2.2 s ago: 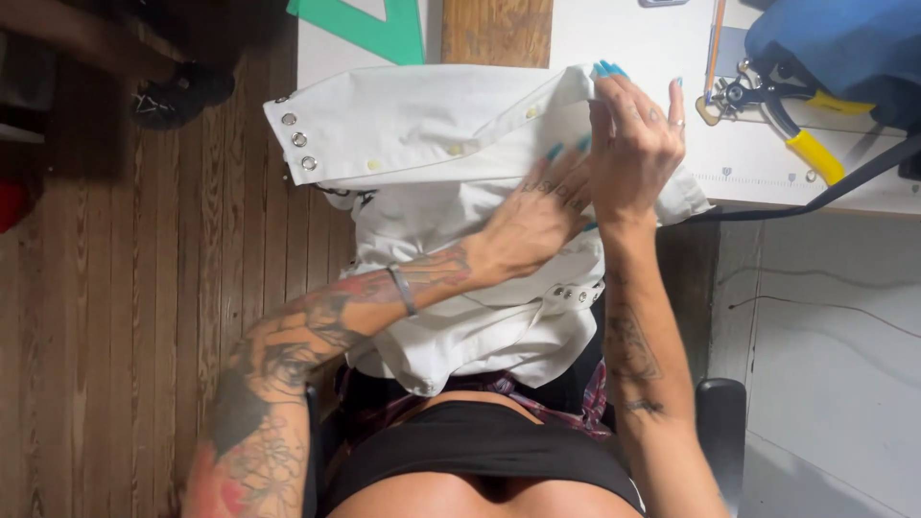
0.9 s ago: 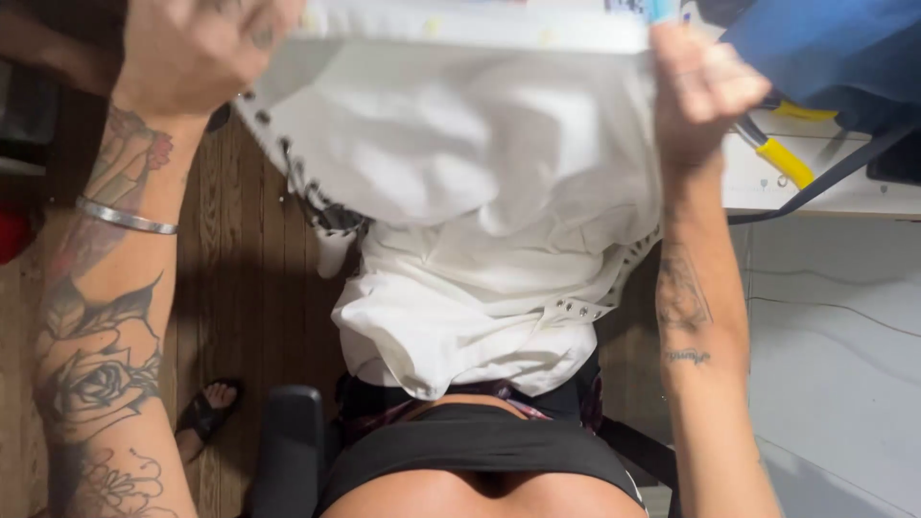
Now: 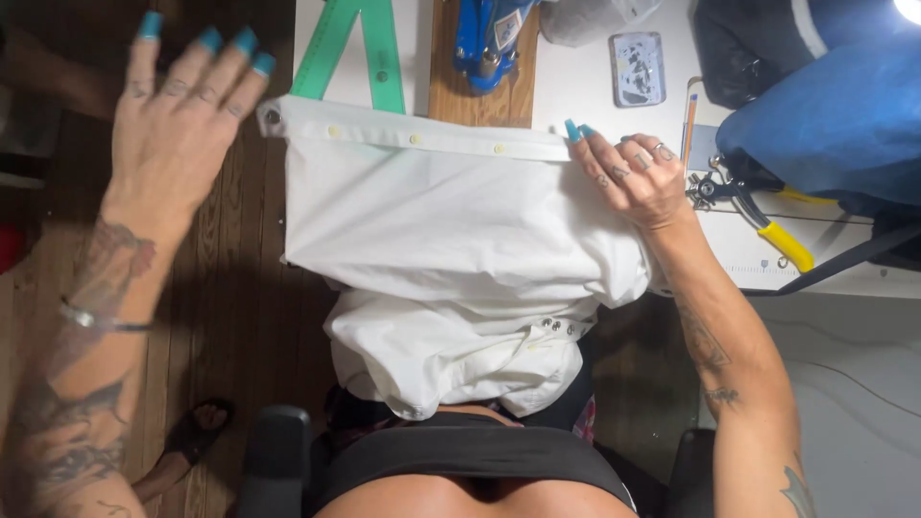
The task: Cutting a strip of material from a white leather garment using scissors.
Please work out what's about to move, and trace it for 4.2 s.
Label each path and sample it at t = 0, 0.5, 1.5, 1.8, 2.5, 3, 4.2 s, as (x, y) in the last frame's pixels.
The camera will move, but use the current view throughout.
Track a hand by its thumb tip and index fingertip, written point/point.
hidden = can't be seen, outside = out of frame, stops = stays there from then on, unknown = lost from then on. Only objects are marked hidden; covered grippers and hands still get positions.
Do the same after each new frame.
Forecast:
white shirt with buttons and eyelets: (453, 256) (465, 252) (455, 242) (462, 255) (470, 273) (468, 256) (454, 262)
left hand: (227, 99)/(262, 63) (502, 239)/(507, 164) (551, 221)/(541, 192) (545, 224)/(544, 184) (534, 231)/(535, 186) (547, 224)/(549, 179) (355, 226)/(304, 160)
right hand: (585, 139)/(582, 132) (594, 150)/(570, 132) (608, 179)/(573, 147) (624, 210)/(587, 177) (641, 218)/(657, 187) (716, 265)/(724, 240) (578, 212)/(583, 170)

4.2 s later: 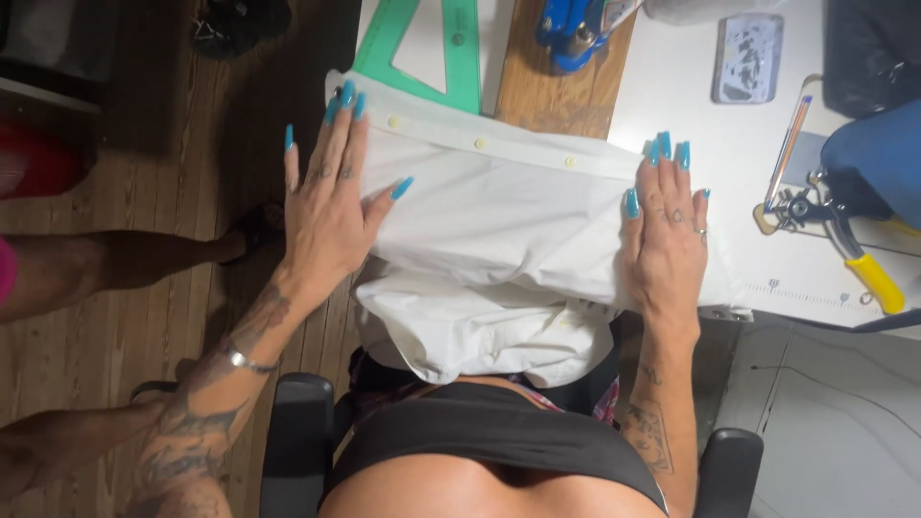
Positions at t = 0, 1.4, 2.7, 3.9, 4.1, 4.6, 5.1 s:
left hand: (399, 190)/(357, 113) (437, 182)/(426, 105) (434, 176)/(427, 98) (469, 175)/(471, 97) (550, 270)/(581, 194) (622, 248)/(619, 167) (577, 210)/(582, 147)
right hand: (636, 207)/(649, 162) (641, 206)/(637, 179) (626, 211)/(638, 180) (632, 208)/(642, 178) (628, 211)/(638, 177) (634, 213)/(644, 177) (634, 209)/(654, 172)

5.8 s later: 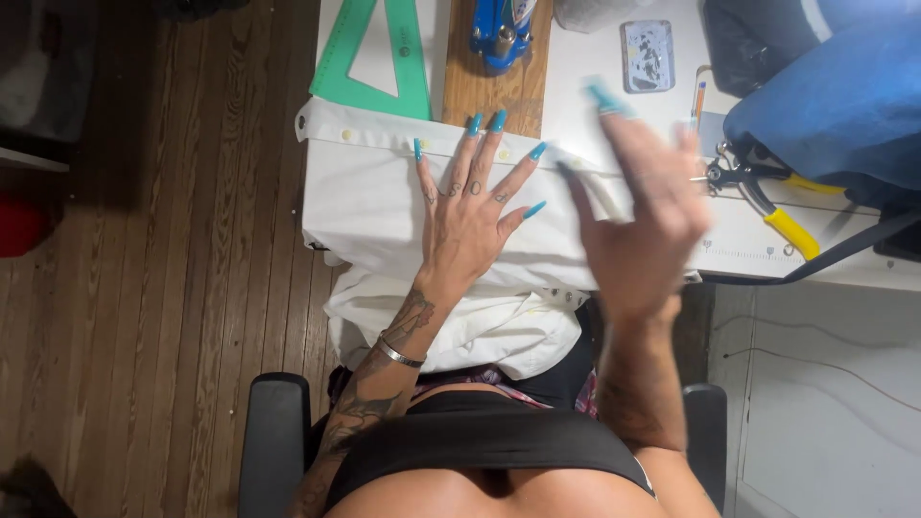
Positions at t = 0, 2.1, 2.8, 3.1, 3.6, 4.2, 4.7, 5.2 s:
white shirt with buttons and eyelets: (460, 237) (461, 221) (490, 230) (485, 238) (489, 230) (485, 243) stops
black-handled scissors: hidden outside (659, 186) (661, 203) (687, 189) (597, 129) (583, 130) (722, 148)
left hand: (534, 211)/(537, 159) (518, 192)/(523, 140) (531, 159)/(544, 113) (530, 165)/(556, 125) (551, 141)/(577, 95) (534, 124)/(526, 125) (525, 112)/(512, 116) (527, 137)/(525, 133)
right hand: (563, 168)/(598, 121) outside (722, 218)/(724, 177) (708, 199)/(713, 183) (737, 208)/(717, 179) (638, 150)/(646, 134) (613, 176)/(615, 142) (660, 175)/(674, 173)

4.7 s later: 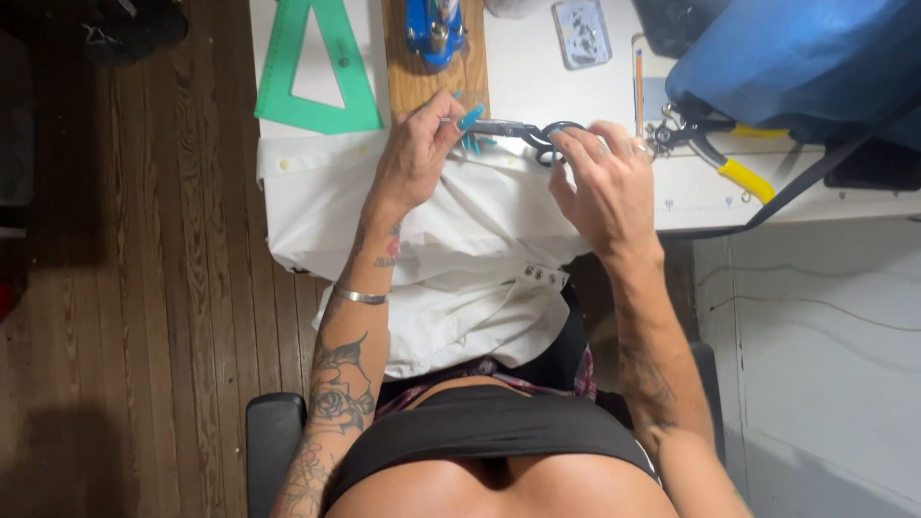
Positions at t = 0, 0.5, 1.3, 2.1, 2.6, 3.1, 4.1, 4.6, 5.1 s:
white shirt with buttons and eyelets: (439, 248) (439, 248) (453, 243) (464, 248) (452, 254) (447, 261) stops
black-handled scissors: (527, 131) (660, 131) (579, 146) (641, 169) (586, 191) (585, 185) (578, 183) stops
left hand: (467, 121)/(458, 126) (475, 144)/(473, 141) (494, 168)/(509, 136) (517, 164)/(519, 157) (513, 159)/(522, 145) (512, 171)/(524, 150) (515, 184)/(527, 161) stops
right hand: (564, 171)/(559, 138) (607, 164)/(620, 161) (588, 146)/(604, 139) (616, 183)/(664, 181) (598, 231)/(629, 223) (623, 226)/(641, 222) (602, 228)/(636, 207) (592, 228)/(628, 208) (577, 229)/(616, 216)

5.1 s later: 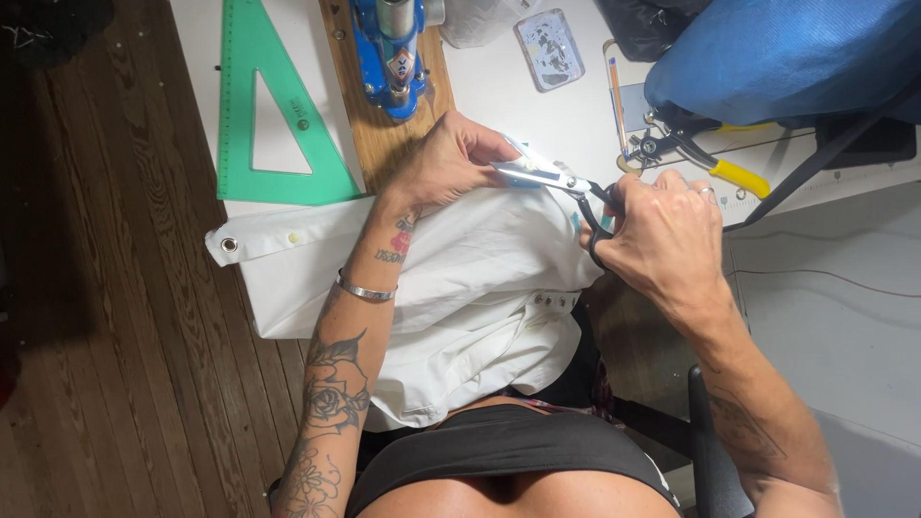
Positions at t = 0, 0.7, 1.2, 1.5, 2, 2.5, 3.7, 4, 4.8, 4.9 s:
black-handled scissors: (576, 184) (569, 188) (616, 154) (578, 167) (577, 172) (598, 137) (486, 173) (489, 178) stops
left hand: (515, 183)/(525, 160) (515, 183)/(526, 158) (518, 184)/(520, 167) (511, 187)/(516, 166) (403, 201)/(404, 184) (432, 188)/(435, 174) (428, 192)/(441, 165) (433, 198)/(443, 172) stops
right hand: (581, 233)/(621, 218) (572, 231)/(606, 232) (572, 202)/(602, 180) (541, 181)/(564, 161) (581, 154)/(590, 153) (564, 162)/(610, 140) (511, 219)/(537, 190) (510, 228)/(536, 201) (504, 227)/(532, 222) (503, 225)/(535, 222)

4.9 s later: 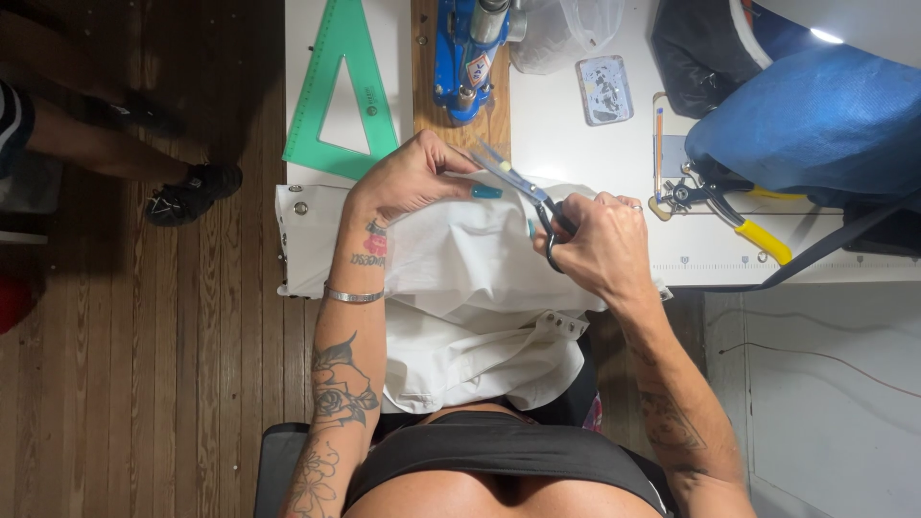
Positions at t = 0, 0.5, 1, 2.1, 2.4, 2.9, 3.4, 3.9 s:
black-handled scissors: (535, 194) (593, 169) (633, 149) (515, 193) (516, 192) (512, 195) (520, 185) (519, 198)
left hand: (478, 198)/(491, 178) (468, 208)/(477, 183) (423, 203)/(421, 178) (451, 206)/(459, 185) (453, 207)/(461, 186) (453, 203)/(464, 181) (450, 206)/(461, 161) (448, 202)/(457, 157)
right hand: (538, 236)/(569, 238) (552, 195)/(601, 172) (584, 185)/(640, 162) (535, 230)/(563, 193) (541, 225)/(564, 190) (533, 232)/(551, 200) (533, 219)/(560, 195) (540, 243)/(559, 207)

